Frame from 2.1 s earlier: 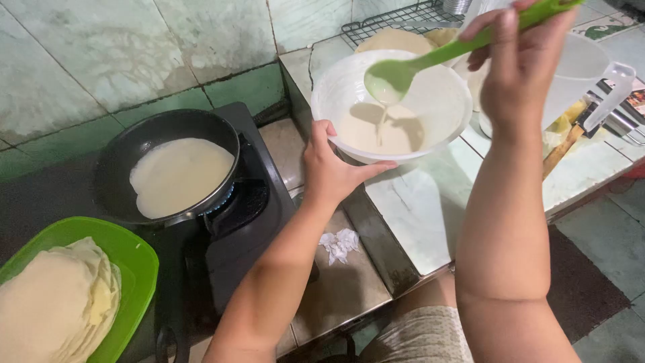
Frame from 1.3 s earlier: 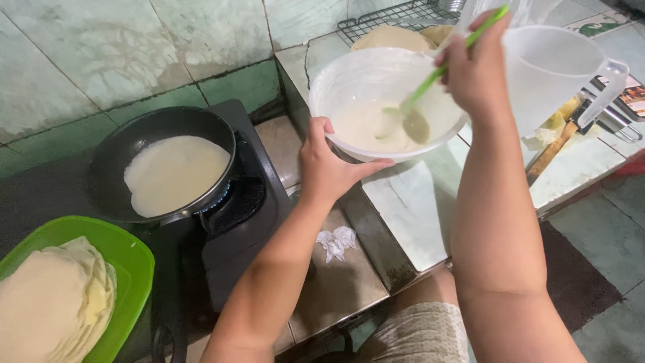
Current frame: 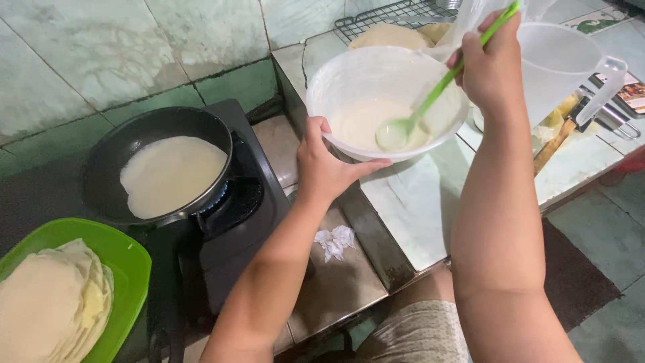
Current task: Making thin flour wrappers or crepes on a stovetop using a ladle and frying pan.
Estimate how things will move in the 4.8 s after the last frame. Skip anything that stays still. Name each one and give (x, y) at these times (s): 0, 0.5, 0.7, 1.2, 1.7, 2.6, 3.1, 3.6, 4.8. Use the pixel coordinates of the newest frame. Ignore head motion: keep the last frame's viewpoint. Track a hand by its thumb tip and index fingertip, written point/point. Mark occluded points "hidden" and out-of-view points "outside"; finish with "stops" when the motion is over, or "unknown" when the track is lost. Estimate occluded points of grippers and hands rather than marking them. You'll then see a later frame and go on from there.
green plastic ladle: (438, 90) (426, 70) (418, 62) (448, 87) (427, 66) (427, 80) (404, 90) (404, 87) (435, 101)
right hand: (473, 38)/(485, 28) (468, 26)/(488, 13) (453, 34)/(466, 27) (482, 35)/(496, 31) (481, 16)/(494, 12) (438, 32)/(448, 27) (426, 51)/(438, 45) (424, 48)/(441, 37) (454, 36)/(473, 37)

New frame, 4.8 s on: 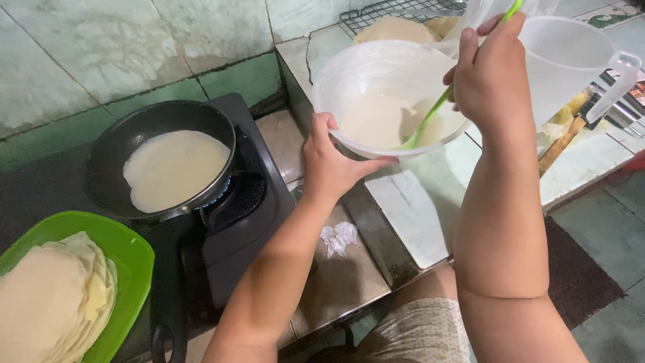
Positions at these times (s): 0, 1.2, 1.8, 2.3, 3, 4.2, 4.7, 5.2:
green plastic ladle: (444, 97) (456, 83) (425, 72) (443, 72) (423, 89) (426, 94) (410, 105) (410, 105)
left hand: (391, 157)/(333, 124) (392, 159)/(335, 123) (392, 160)/(335, 126) (388, 167)/(334, 116) (366, 144)/(334, 99) (344, 121)/(342, 117) (348, 123)/(338, 121) (337, 140)/(330, 127)
right hand: (467, 29)/(486, 31) (497, 31)/(505, 16) (447, 32)/(463, 20) (465, 28)/(474, 23) (450, 48)/(462, 51) (470, 35)/(491, 43) (389, 58)/(391, 66) (333, 113)/(334, 116)

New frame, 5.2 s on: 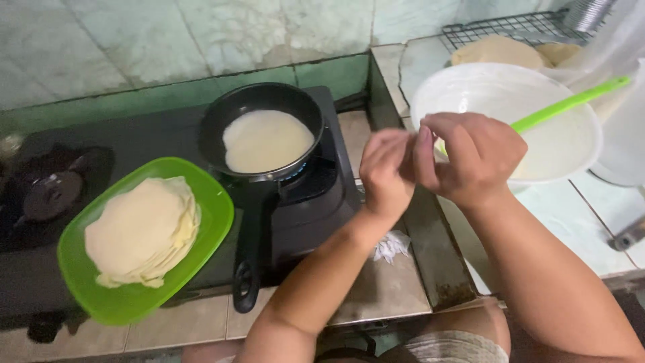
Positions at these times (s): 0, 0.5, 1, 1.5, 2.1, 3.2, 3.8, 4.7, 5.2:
green plastic ladle: (534, 119) (534, 119) (534, 119) (534, 119) (534, 119) (534, 119) (534, 119) (534, 119) (519, 123)
black frying pan: (261, 132) (261, 132) (261, 132) (258, 125) (259, 116) outside (116, 199) (102, 112) (306, 91)
thin cooked crepe: (267, 141) (267, 141) (267, 141) (262, 131) (263, 120) outside (15, 207) (159, 223) (159, 223)
left hand: (420, 149)/(417, 135) (380, 224)/(386, 204) (207, 202)/(272, 209) (268, 187)/(274, 191) (282, 247)/(276, 247) (18, 345)/outside (87, 325)/(64, 337) (163, 261)/(158, 272) (319, 214)/(314, 223)
right hand: (429, 122)/(430, 124) (394, 140)/(396, 142) (366, 161)/(370, 162) (360, 163)/(366, 166) (364, 161)/(368, 166) (364, 157)/(373, 160) (374, 154)/(384, 157) (500, 84)/(498, 81) (526, 117)/(512, 93)

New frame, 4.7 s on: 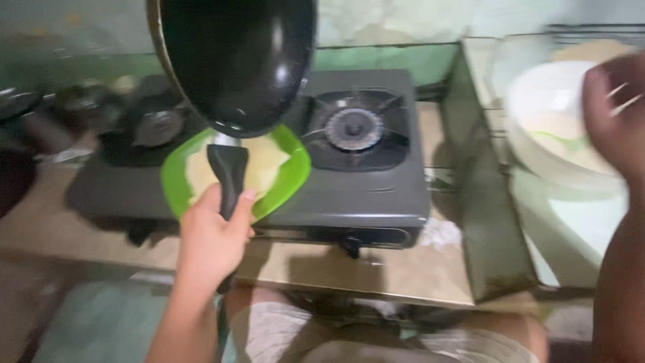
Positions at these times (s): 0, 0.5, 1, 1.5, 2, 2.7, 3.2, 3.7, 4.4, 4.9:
green plastic ladle: (569, 144) outside outside outside outside (640, 116) (633, 103) (615, 83) (460, 83) (419, 67)
black frying pan: (237, 55) (401, 71) (421, 89) (431, 95) (430, 102) (419, 119) (425, 132) (424, 134) (413, 125) (385, 106)
left hand: (251, 192)/(243, 202) (384, 188)/(377, 197) (402, 192)/(394, 202) (405, 200)/(398, 210) (401, 204)/(391, 216) (377, 212)/(372, 219) (378, 218)/(375, 224) (380, 215)/(379, 222) (363, 211)/(364, 217) (348, 205)/(340, 212)
right hand: (600, 96)/(599, 92) (619, 139)/(607, 112) outside outside (634, 161)/(627, 152) outside outside outside (482, 91)/(487, 80) (442, 74)/(445, 78)

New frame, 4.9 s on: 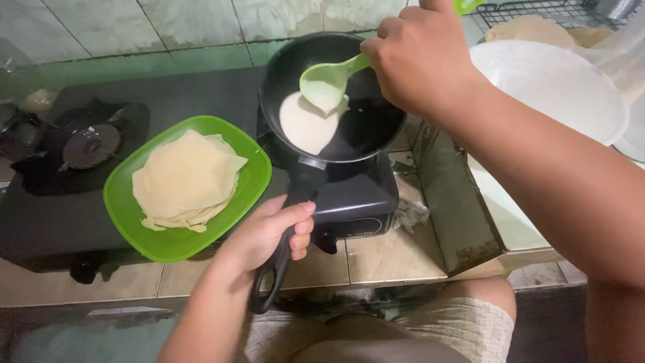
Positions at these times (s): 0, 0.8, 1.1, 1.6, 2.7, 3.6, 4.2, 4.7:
green plastic ladle: (359, 63) (381, 69) (408, 38) (408, 19) outside (380, 18) (373, 44) (413, 3)
black frying pan: (334, 99) (327, 91) (346, 78) (345, 77) (333, 69) (328, 80) (331, 79) (339, 76)
left hand: (309, 206)/(303, 214) (295, 160)/(292, 172) (340, 138)/(335, 148) (348, 107)/(341, 122) (396, 158)/(392, 168) (302, 158)/(291, 172) (291, 155)/(276, 171) (309, 163)/(306, 172)
right hand: (387, 59)/(390, 62) (414, 64)/(412, 70) (442, 28)/(425, 34) (438, 9)/(426, 18) outside (412, 19)/(403, 23) (402, 49)/(392, 49) (445, 5)/(427, 2)

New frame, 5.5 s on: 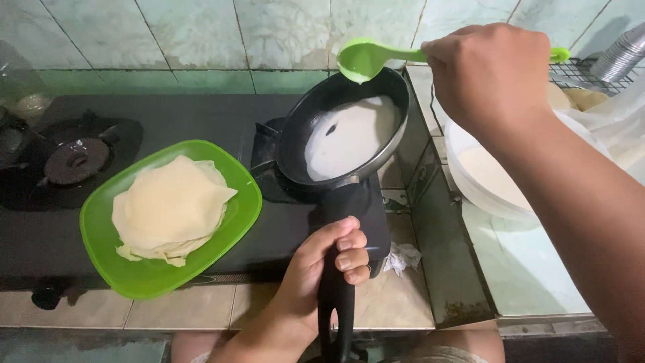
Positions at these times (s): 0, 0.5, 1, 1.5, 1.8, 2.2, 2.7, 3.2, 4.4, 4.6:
green plastic ladle: (415, 55) (408, 54) (414, 29) (408, 33) (390, 71) (503, 92) (551, 151) (542, 167) (507, 173) (507, 173)
black frying pan: (343, 129) (348, 123) (348, 83) (323, 72) (301, 79) (309, 120) (307, 129) (308, 124) (312, 120) (312, 120)
left hand: (346, 221)/(339, 238) (350, 231)/(353, 234) (357, 231)/(357, 230) (343, 224)/(335, 225) (328, 221)/(323, 226) (324, 217)/(323, 224) (319, 207)/(315, 213) (318, 195)/(314, 203) (182, 240)/(181, 220) (94, 232)/(85, 223)
right hand: (444, 54)/(431, 54) (439, 50)/(423, 53) (449, 37)/(437, 37) (426, 41)/(434, 22) (412, 64)/(420, 54) (515, 79)/(528, 77) (567, 155)/(581, 149) (550, 172)/(563, 164) unknown

